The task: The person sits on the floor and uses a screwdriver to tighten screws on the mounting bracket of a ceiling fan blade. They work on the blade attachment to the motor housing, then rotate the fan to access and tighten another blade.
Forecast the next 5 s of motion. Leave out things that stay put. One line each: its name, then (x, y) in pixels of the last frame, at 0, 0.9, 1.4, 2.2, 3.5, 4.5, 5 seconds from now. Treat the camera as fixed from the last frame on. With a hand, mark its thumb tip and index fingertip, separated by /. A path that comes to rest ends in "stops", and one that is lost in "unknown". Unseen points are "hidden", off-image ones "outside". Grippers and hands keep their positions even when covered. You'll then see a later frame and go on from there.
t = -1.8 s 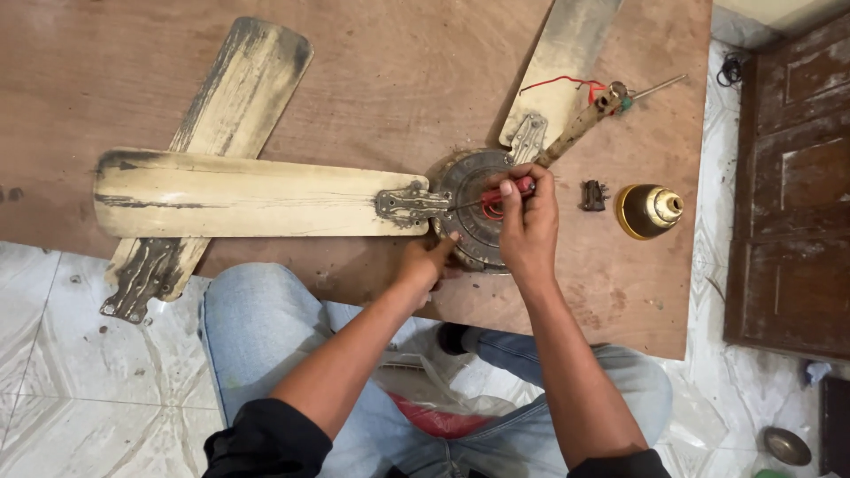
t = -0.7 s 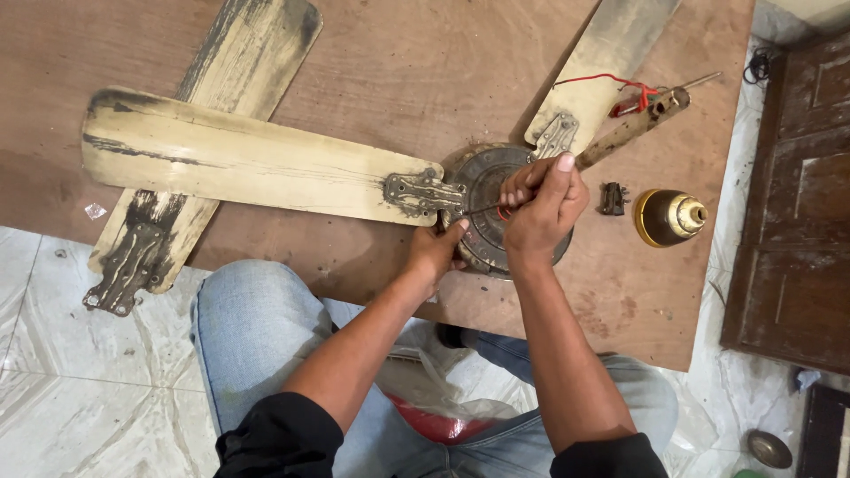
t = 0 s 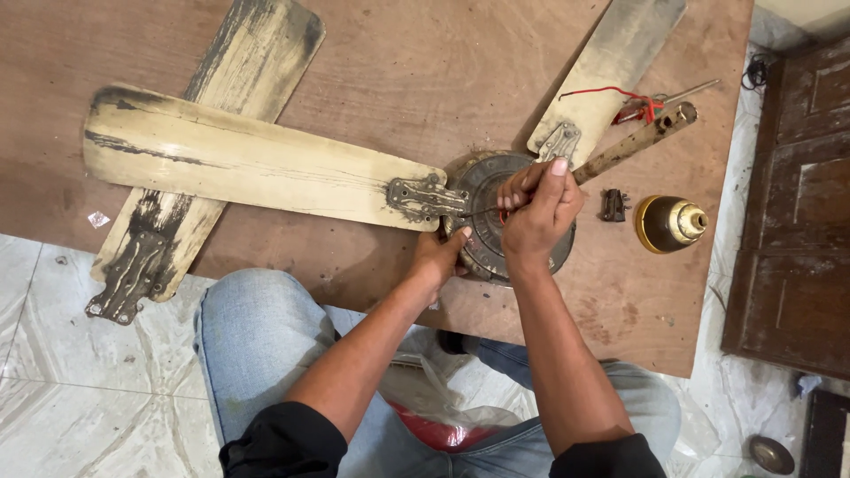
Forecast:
red-handled screwdriver: (505, 206) (501, 203) (497, 201) (489, 194) (477, 190) (462, 206) (458, 196)
left hand: (467, 228)/(460, 233) (467, 230)/(462, 233) (466, 230)/(458, 229) (464, 232)/(455, 227) (462, 230)/(448, 218) (455, 241)/(448, 233) (453, 236)/(450, 234)
right hand: (561, 163)/(529, 190) (566, 158)/(533, 184) (557, 159)/(525, 184) (527, 141)/(509, 140) (504, 150)/(484, 155) (489, 162)/(471, 179) (501, 155)/(481, 179)

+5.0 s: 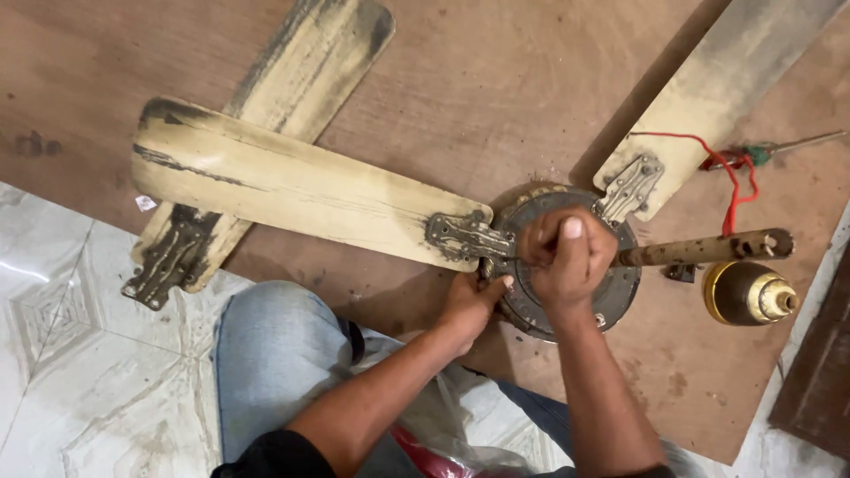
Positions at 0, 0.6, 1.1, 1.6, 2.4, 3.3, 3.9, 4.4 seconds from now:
red-handled screwdriver: (523, 258) (557, 263) (597, 315) (498, 290) (568, 244) (582, 259) (560, 255) (562, 257)
ceiling fan with two blades and downrod: (558, 263) (548, 266) (546, 269) (673, 426) (686, 394) (686, 385) (673, 373) (681, 382)
left hand: (511, 282)/(508, 278) (497, 277)/(494, 273) (482, 301)/(465, 267) (514, 302)/(502, 268) (564, 241)/(593, 179) (590, 243)/(603, 215) (563, 248)/(589, 216) (558, 255)/(597, 205)
right hand: (581, 223)/(553, 241) (562, 239)/(556, 236) (597, 295)/(618, 278) (712, 284)/(783, 256) (799, 242)/(816, 212) (789, 238)/(811, 205) (776, 226)/(786, 195) (786, 234)/(801, 202)

